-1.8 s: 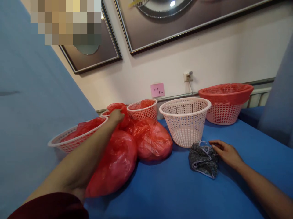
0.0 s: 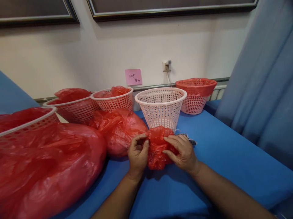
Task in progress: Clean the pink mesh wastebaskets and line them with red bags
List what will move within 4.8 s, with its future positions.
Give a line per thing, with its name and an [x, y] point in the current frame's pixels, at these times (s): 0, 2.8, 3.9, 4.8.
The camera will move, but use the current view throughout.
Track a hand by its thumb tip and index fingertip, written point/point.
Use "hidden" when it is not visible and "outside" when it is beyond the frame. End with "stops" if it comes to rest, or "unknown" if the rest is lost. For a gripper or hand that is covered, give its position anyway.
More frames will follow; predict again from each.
red plastic bag: [158, 147] [169, 133] [162, 134] [174, 140]
left hand: [148, 140]/[145, 137] [132, 135]/[126, 131] [122, 137]/[112, 131] [161, 159]/[168, 157]
right hand: [165, 150]/[164, 139] [209, 122]/[210, 122] [203, 125]/[202, 121] [196, 126]/[197, 127]

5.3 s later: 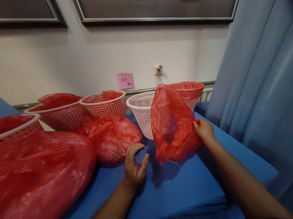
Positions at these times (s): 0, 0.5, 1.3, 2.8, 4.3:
red plastic bag: [173, 126] [165, 148] [155, 154] [166, 153] [168, 149]
left hand: [146, 155]/[144, 147] [147, 147]/[143, 141] [115, 158]/[106, 154] [148, 146]/[148, 146] [149, 150]/[151, 153]
right hand: [194, 122]/[195, 123] [186, 126]/[186, 121] [178, 136]/[173, 128] [182, 131]/[184, 133] [179, 136]/[180, 126]

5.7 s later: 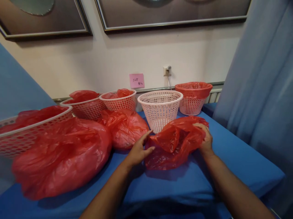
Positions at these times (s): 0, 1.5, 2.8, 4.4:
red plastic bag: hidden [177, 146] [178, 145] [183, 96]
left hand: [155, 147]/[153, 132] [147, 141]/[148, 141] [149, 141]/[153, 141] [178, 70]/[177, 72]

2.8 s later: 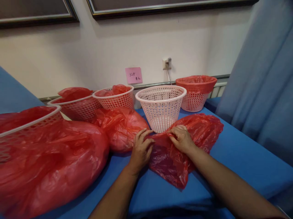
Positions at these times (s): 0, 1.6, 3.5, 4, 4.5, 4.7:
red plastic bag: [183, 147] [192, 91] [124, 25] [155, 90] [156, 85] [152, 88]
left hand: [151, 143]/[155, 143] [188, 56]/[185, 60] unknown
right hand: [170, 135]/[169, 136] [253, 20]/[228, 28] [188, 62]/[188, 56] [184, 86]/[184, 79] [179, 90]/[177, 90] [183, 91]/[182, 91]

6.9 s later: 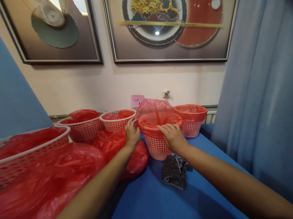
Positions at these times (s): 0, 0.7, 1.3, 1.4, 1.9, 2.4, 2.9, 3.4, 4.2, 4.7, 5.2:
red plastic bag: [159, 117] [160, 118] [162, 119] [163, 120] [162, 120] [161, 120] [161, 121] [160, 122] [160, 123] [158, 123] [158, 123]
right hand: [165, 135]/[157, 128] [176, 133]/[168, 125] [184, 130]/[176, 125] [187, 128]/[180, 124] [169, 133]/[162, 127] [168, 132]/[164, 124] [170, 134]/[165, 131] [174, 133]/[170, 132] [162, 133]/[161, 130] [168, 133]/[165, 132] [176, 129]/[172, 126]

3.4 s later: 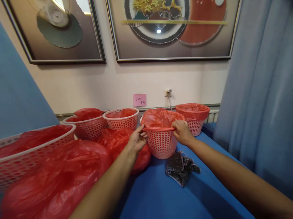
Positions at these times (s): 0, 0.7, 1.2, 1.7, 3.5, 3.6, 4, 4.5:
left hand: [146, 126]/[143, 127] [148, 132]/[146, 133] [145, 123]/[143, 126] [146, 129]/[144, 131] [156, 133]/[161, 126] [156, 133]/[160, 128] [158, 133]/[159, 118] [154, 132]/[154, 126]
right hand: [176, 131]/[172, 130] [164, 131]/[163, 128] [170, 130]/[167, 130] [178, 127]/[174, 124] [176, 127]/[176, 129] [179, 125]/[180, 123] [166, 129]/[168, 131] [168, 128]/[171, 129]

